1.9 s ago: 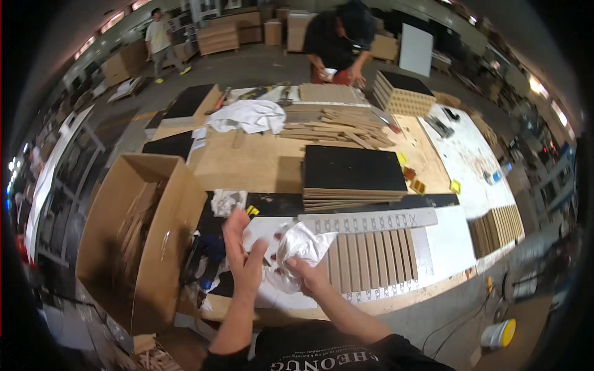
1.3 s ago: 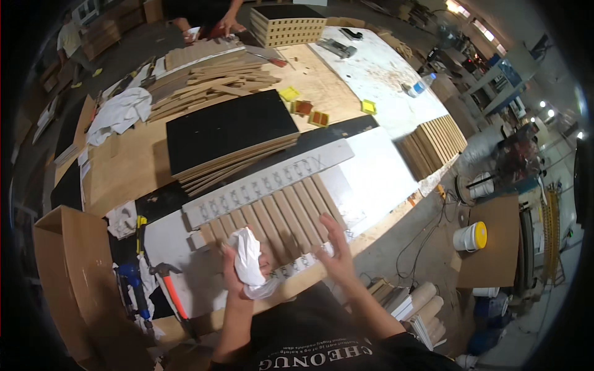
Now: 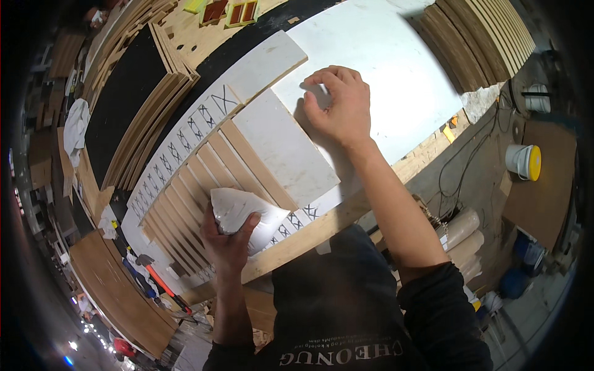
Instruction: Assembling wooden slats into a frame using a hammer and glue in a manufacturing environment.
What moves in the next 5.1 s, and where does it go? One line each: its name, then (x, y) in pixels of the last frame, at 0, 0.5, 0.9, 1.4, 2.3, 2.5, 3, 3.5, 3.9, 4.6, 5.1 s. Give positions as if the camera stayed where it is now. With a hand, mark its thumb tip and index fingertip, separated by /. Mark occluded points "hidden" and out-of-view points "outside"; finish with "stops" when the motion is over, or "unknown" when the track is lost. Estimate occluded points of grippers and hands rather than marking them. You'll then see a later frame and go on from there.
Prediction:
white plastic glue bag: (243, 213) (244, 214) (243, 213) (241, 213) (239, 211) (238, 210) (236, 208) (231, 207) (226, 200) (214, 180) (199, 163)
left hand: (257, 215)/(234, 196) (258, 213)/(233, 198) (256, 212)/(231, 198) (255, 211)/(228, 201) (253, 208)/(226, 197) (251, 206)/(224, 195) (249, 203)/(221, 192) (246, 202)/(219, 192) (240, 195)/(213, 184) (231, 176)/(198, 162) (216, 160)/(184, 149)
right hand: (312, 99)/(313, 86) (311, 98)/(313, 86) (311, 97)/(313, 86) (311, 97)/(312, 85) (310, 96)/(311, 85) (310, 97)/(312, 86) (311, 98)/(312, 85) (311, 97)/(312, 85) (311, 99)/(311, 83) (304, 95)/(315, 66) (305, 96)/(316, 66)

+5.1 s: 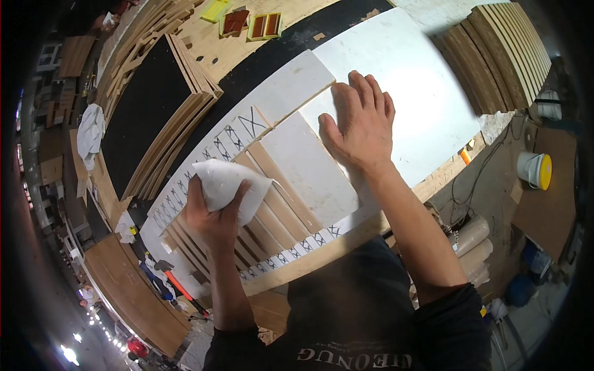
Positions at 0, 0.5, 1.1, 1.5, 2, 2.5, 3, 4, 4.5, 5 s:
white plastic glue bag: (228, 185) (219, 165) (211, 167) (259, 249) (264, 248) (257, 243) (263, 246) (181, 300) (167, 304) (136, 289)
small stained white rag: (125, 228) (125, 228) (125, 228) (125, 228) (125, 228) (125, 228) (125, 228) (125, 228) (125, 236) (128, 263)
left hand: (246, 183)/(213, 171) (238, 161)/(206, 146) (231, 162)/(196, 152) (276, 250)/(240, 235) (282, 249)/(248, 234) (273, 241)/(240, 227) (280, 245)/(246, 229) (168, 297)/(163, 281) (158, 307)/(156, 292) (129, 290)/(131, 281)

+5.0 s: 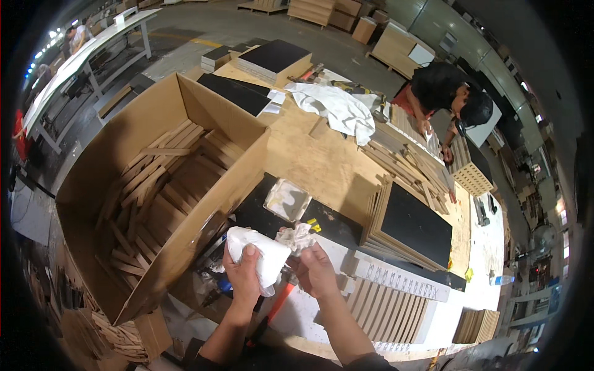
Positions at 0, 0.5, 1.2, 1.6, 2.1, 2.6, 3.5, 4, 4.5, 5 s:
white plastic glue bag: (257, 255) (239, 261) (272, 291) (364, 319) (408, 329) (414, 325) (414, 323) (416, 322) (419, 315) (424, 302)
small stained white rag: (297, 237) (321, 230) (290, 195) stops
left hand: (250, 244)/(247, 234) (220, 249)/(224, 243) (251, 266)/(286, 266) (368, 301)/(372, 301) (412, 331)/(409, 317) (415, 329)/(415, 315) (416, 326)/(417, 312) (420, 324)/(419, 311) (421, 317)/(422, 304) (426, 302)/(428, 292)
right hand: (306, 250)/(298, 230) (313, 235)/(314, 221) (378, 313)/(383, 303) (424, 345)/(427, 341) (442, 316)/(443, 313) stops

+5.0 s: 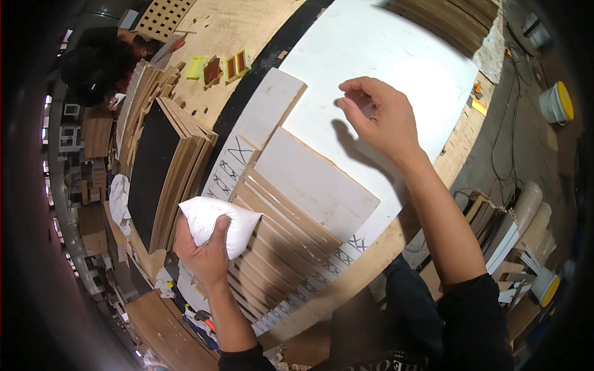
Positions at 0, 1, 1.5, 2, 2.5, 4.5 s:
white plastic glue bag: (218, 223) (252, 291) (261, 289) (255, 289) (242, 281) (254, 300)
left hand: (223, 214)/(202, 208) (257, 300)/(210, 277) (279, 301)/(233, 277) (271, 299)/(212, 276) (257, 287)/(201, 269) (272, 307)/(233, 289)

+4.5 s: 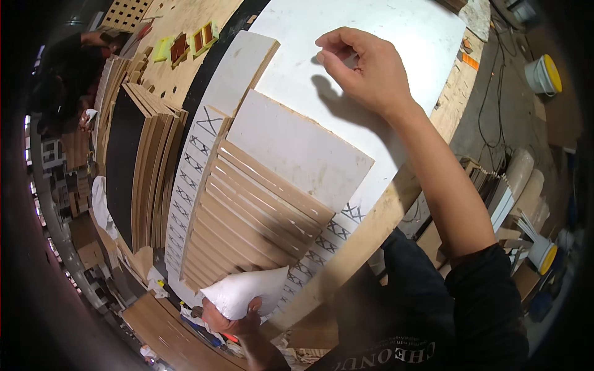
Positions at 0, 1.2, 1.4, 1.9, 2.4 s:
white plastic glue bag: (245, 291) (229, 283) (234, 287) (227, 279) (218, 274)
left hand: (265, 297)/(221, 281) (239, 290)/(187, 278) (244, 291)/(192, 277) (241, 283)/(197, 271) (228, 278)/(182, 268)

